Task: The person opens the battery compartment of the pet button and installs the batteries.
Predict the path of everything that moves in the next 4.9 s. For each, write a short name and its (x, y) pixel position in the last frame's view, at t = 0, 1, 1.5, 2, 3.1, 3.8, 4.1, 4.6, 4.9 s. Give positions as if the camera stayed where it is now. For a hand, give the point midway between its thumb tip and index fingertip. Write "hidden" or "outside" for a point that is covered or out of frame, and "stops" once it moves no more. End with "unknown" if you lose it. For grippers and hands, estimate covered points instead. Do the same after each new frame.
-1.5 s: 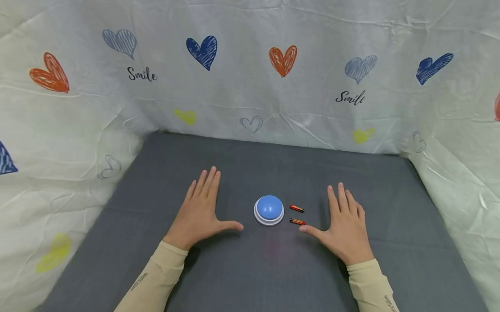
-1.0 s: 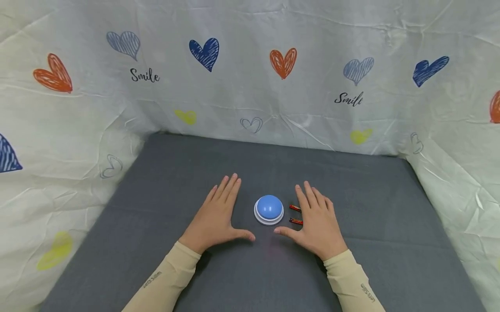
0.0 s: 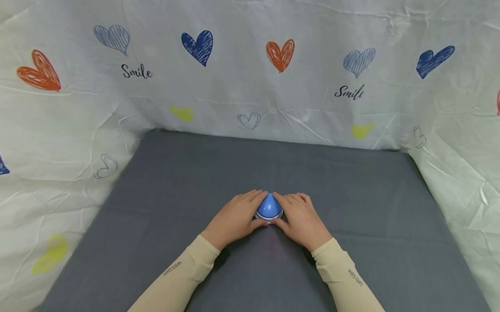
right hand: (258, 206) (258, 207) (259, 204) (257, 204) (255, 202) (249, 212) stops

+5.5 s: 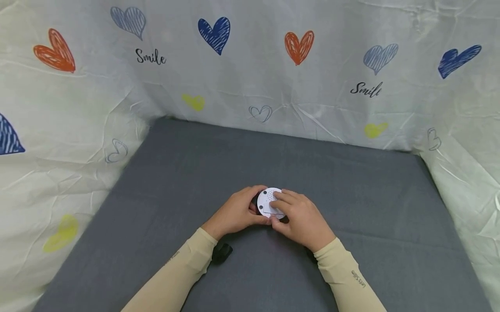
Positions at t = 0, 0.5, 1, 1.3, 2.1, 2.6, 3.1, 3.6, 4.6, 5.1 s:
white battery cover: (270, 210) (271, 209) (270, 209) (299, 206) hidden hidden hidden (336, 222) stops
red and black battery: hidden hidden hidden hidden (304, 201) (301, 202) (292, 198) (275, 206) stops
right hand: (257, 208) (261, 211) (260, 211) (287, 210) (306, 212) (287, 202) (276, 201) (261, 206) (272, 196) (270, 198)

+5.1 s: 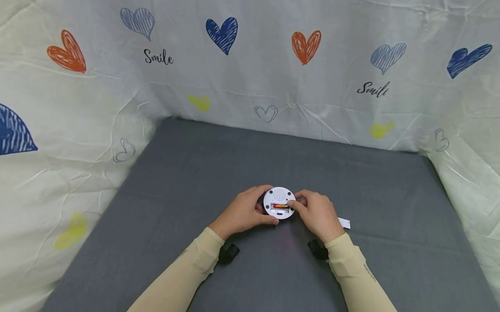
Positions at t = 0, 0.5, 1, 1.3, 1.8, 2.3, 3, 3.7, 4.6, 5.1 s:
red and black battery: (309, 215) (309, 215) (309, 215) (309, 215) (309, 215) (309, 215) (307, 213) (282, 204) (276, 208) (277, 209)
right hand: (276, 198) (273, 198) (273, 199) (272, 200) (272, 201) (287, 199) (288, 212) (264, 206) (258, 209) (261, 209)

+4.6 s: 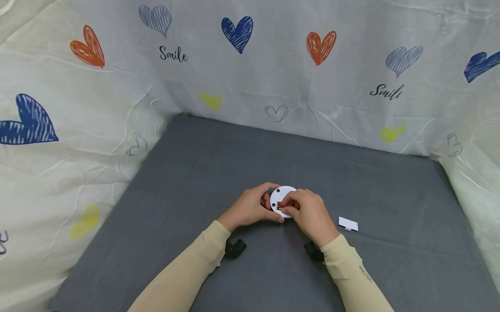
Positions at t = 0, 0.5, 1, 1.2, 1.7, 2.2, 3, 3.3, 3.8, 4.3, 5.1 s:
right hand: (267, 207) (270, 207) (271, 209) (273, 209) (268, 207) (272, 195) (276, 200) (276, 201) (276, 199) (303, 200) (334, 226)

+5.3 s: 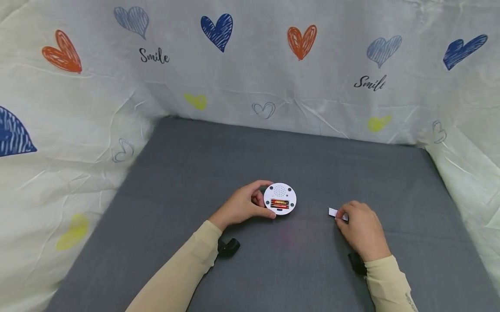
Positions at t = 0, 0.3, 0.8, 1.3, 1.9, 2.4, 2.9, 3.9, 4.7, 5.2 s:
white battery cover: (337, 213) (315, 206) (277, 203) (276, 204) (278, 205) (281, 204) (281, 205) (279, 205) (282, 207) (283, 212)
right hand: (320, 216) (300, 209) (267, 207) (266, 207) (268, 201) (273, 191) (273, 195) (270, 194) (273, 197) (275, 201)

